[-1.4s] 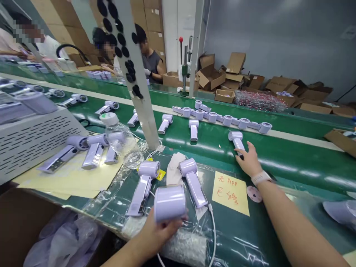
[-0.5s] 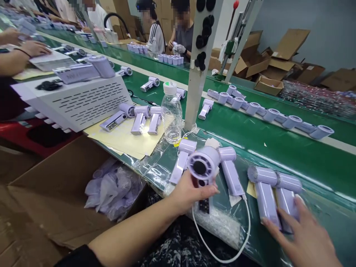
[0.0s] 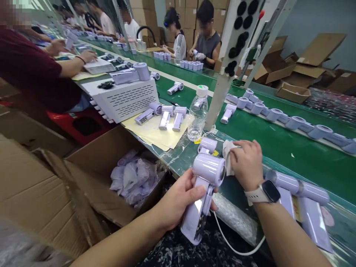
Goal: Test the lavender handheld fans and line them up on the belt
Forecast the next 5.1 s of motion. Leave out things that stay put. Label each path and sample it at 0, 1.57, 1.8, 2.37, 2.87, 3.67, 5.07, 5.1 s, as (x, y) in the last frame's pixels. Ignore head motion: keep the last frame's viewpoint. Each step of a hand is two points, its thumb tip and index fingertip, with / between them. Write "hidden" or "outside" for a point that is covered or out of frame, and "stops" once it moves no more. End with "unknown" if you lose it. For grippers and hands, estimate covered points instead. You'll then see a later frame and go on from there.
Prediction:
lavender handheld fan: (202, 191) hidden (231, 209) (237, 209) (234, 206) (166, 206) (182, 188) (183, 188)
white wiping cloth: (229, 154) (261, 213) (261, 208) (267, 224) (258, 241) (216, 161) stops
clear plastic bottle: (198, 114) (198, 114) (198, 114) (198, 114) (198, 114) (197, 115) (240, 225) (240, 225)
right hand: (230, 153)/(225, 155) (268, 193)/(258, 189) (271, 169)/(267, 176) (273, 198)/(271, 196) (265, 208)/(274, 212) (188, 117)/(204, 101) (234, 197)/(217, 215) (235, 197)/(218, 216)

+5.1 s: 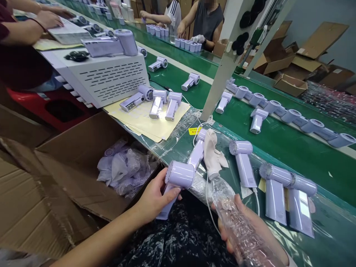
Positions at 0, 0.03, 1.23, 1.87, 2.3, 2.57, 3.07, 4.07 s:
lavender handheld fan: (176, 184) (176, 184) (185, 188) (240, 220) (231, 214) (226, 213) (229, 214) (213, 206)
white wiping cloth: (213, 154) (213, 154) (222, 156) (268, 248) (251, 236) (244, 233) (246, 238) (248, 221)
clear plastic bottle: (236, 222) (236, 222) (195, 96) stops
left hand: (182, 186)/(178, 176) (182, 185)/(178, 176) (193, 180)/(192, 178) (289, 263)/(256, 211) (264, 239)/(237, 190) (260, 237)/(236, 191) (263, 238)/(238, 196) (230, 201)/(249, 227)
right hand: (232, 195)/(212, 211) (234, 195)/(213, 211) (235, 151)/(230, 154) (287, 237)/(263, 179) (266, 221)/(254, 186) (258, 221)/(251, 182) (261, 223)/(251, 185) (254, 203)/(241, 197)

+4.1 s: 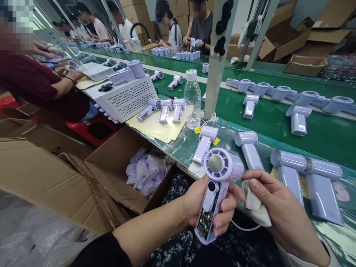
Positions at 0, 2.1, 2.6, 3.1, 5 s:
lavender handheld fan: (216, 189) outside outside outside hidden
lavender handheld fan: (299, 119) (299, 119) (308, 122) (275, 109) (230, 142)
lavender handheld fan: (250, 105) (250, 105) (250, 105) (259, 109) (212, 147)
white wiping cloth: (255, 204) (241, 155) stops
white charging cable: (245, 228) (245, 228) (245, 228) (245, 228) (250, 239)
right hand: (247, 180)/(242, 179) outside (300, 114)/(306, 111) (271, 117)/(272, 118) (249, 194)/(235, 208)

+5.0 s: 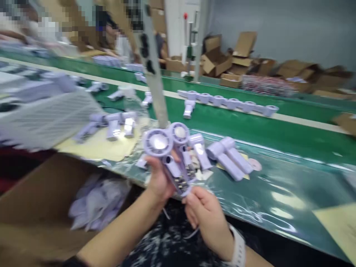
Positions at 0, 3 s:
lavender handheld fan: (182, 148) (230, 176)
lavender handheld fan: (166, 157) (182, 169)
white charging cable: (192, 234) (204, 203)
left hand: (142, 155)/(175, 163) (187, 189)/(188, 168)
right hand: (184, 193)/(180, 210) (221, 191)/(206, 181)

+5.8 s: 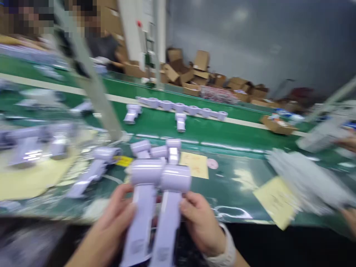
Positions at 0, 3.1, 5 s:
lavender handheld fan: (170, 208) hidden (244, 164)
lavender handheld fan: (181, 121) (181, 121) (166, 120)
lavender handheld fan: (132, 113) (132, 113) (146, 96)

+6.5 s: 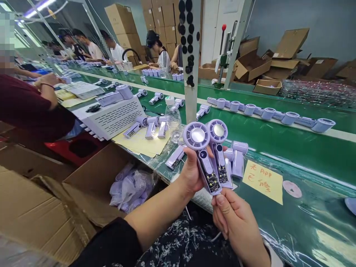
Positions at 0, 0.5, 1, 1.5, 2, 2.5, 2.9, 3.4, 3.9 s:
lavender handheld fan: (219, 150) (213, 151) (222, 157) (237, 168) (277, 185) (214, 166) (213, 168) (211, 169) (209, 165)
lavender handheld fan: (201, 154) (190, 156) (205, 164) (228, 169) (254, 208) (270, 189) (256, 187) (259, 189) (264, 195)
white charging cable: (214, 238) (211, 234) (221, 233) (233, 238) (225, 225) stops
left hand: (185, 147)/(210, 159) (173, 147)/(202, 161) (189, 161)/(218, 172) (237, 175)/(249, 160) (242, 208)/(240, 179) (233, 189)/(226, 171) (232, 188)/(227, 178) (230, 191)/(226, 176) (224, 181)/(221, 171)
right hand: (216, 190)/(211, 208) (220, 189)/(219, 213) (232, 195)/(227, 211) (254, 204)/(251, 223) (258, 204)/(249, 184) (263, 201)/(254, 189) (252, 199)/(244, 183) (255, 205)/(245, 189) (259, 201)/(248, 195)

